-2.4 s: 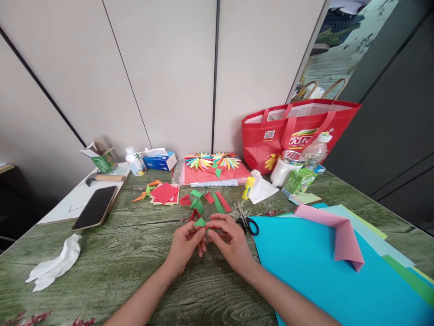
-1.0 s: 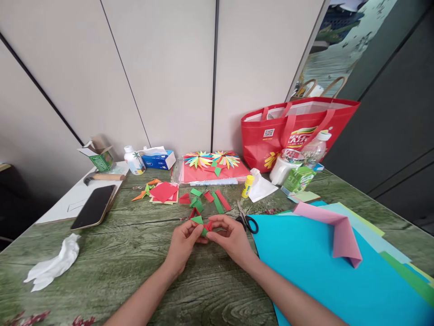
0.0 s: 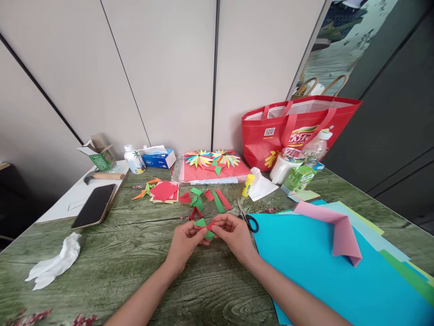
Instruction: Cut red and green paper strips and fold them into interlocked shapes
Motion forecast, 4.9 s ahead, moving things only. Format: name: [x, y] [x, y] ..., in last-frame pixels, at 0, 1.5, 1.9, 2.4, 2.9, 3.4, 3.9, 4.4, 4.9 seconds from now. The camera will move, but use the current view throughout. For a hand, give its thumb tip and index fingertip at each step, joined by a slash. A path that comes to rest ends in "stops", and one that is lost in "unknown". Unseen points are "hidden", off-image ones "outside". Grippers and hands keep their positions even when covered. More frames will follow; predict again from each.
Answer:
left hand: [211, 230]/[210, 233] [209, 228]/[210, 229] [208, 228]/[206, 228] [209, 229]/[206, 232] [209, 231]/[208, 232] [202, 233]/[203, 229] stops
right hand: [211, 227]/[215, 223] [213, 229]/[212, 224] [209, 233]/[210, 235] [209, 233]/[208, 234] [210, 233]/[209, 233] [212, 236]/[209, 234] [210, 236]/[211, 237] [210, 234]/[208, 230] [210, 236]/[209, 229]

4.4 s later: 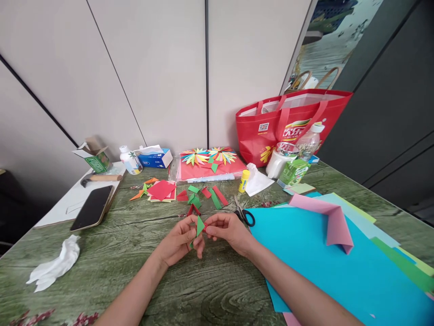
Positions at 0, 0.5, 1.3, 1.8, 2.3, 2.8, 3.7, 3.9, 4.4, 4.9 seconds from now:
left hand: [198, 230]/[200, 229] [198, 231]/[201, 228] [200, 233]/[200, 232] [202, 237]/[204, 234] [202, 226]/[205, 219] [206, 225]/[206, 216] [205, 224]/[201, 222] [207, 224]/[204, 226] [206, 226]/[204, 230] [203, 223]/[200, 231]

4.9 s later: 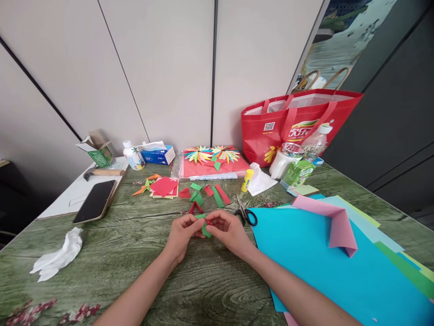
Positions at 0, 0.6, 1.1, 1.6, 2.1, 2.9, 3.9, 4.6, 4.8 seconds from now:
right hand: [207, 228]/[206, 221] [206, 226]/[209, 226] [209, 222]/[208, 218] [209, 226]/[202, 215] [213, 219]/[211, 216] [210, 221]/[210, 220] [208, 227]/[209, 224] stops

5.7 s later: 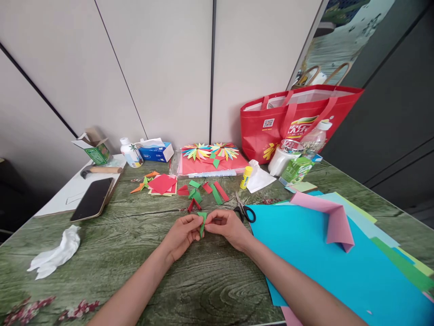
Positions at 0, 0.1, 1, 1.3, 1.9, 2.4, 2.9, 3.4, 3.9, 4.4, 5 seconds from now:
left hand: [206, 219]/[204, 225] [206, 218]/[204, 225] [208, 220]/[207, 227] [208, 221]/[207, 228] [205, 217]/[204, 224] [205, 218]/[202, 213] [209, 223]/[207, 211] [208, 221]/[205, 211] [204, 218]/[202, 208] [204, 218]/[204, 219] [202, 214]/[205, 221]
right hand: [205, 228]/[207, 224] [204, 228]/[209, 223] [205, 227]/[209, 223] [206, 227]/[209, 224] [205, 225]/[205, 218] [208, 221]/[205, 217] [210, 218]/[207, 216] [209, 220]/[207, 214] [208, 220]/[206, 216] [205, 223]/[205, 219] [207, 218]/[208, 219]

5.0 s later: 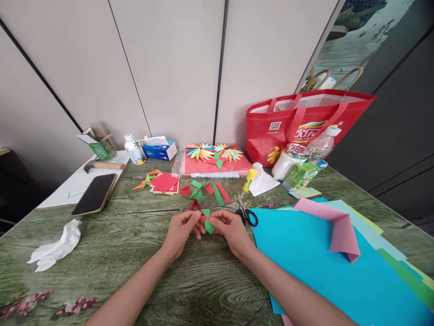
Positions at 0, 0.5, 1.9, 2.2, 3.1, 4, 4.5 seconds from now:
left hand: [204, 215]/[206, 222] [207, 220]/[202, 230] [206, 221]/[205, 226] [205, 217]/[206, 223] [208, 225]/[206, 230] [204, 222]/[207, 221] [197, 216]/[201, 203]

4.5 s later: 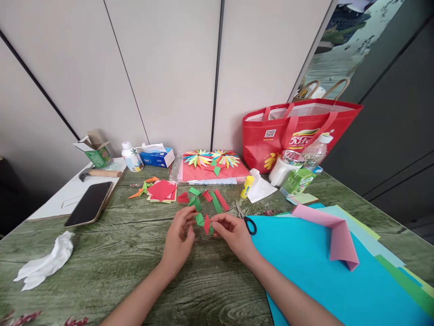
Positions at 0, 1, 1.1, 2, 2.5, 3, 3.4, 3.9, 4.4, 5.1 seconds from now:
red and green interlocked folded paper piece: [205, 224] [199, 227] [199, 227] [200, 226] [200, 227] [201, 230] [201, 230] [202, 233] [204, 230] [200, 233]
left hand: [196, 225]/[200, 211] [209, 231]/[210, 236] [209, 231]/[210, 236] [210, 231]/[210, 237] [205, 227]/[204, 235] [207, 229]/[203, 242] [207, 231]/[203, 244] [211, 238]/[207, 246] [213, 241]/[212, 245] [209, 238]/[209, 228]
right hand: [211, 224]/[211, 224] [209, 232]/[203, 225] [209, 232]/[203, 225] [208, 231]/[206, 227] [213, 232]/[205, 233] [212, 237]/[206, 237] [213, 238]/[206, 240] [208, 243]/[213, 243] [211, 237]/[216, 232] [209, 235]/[210, 231]

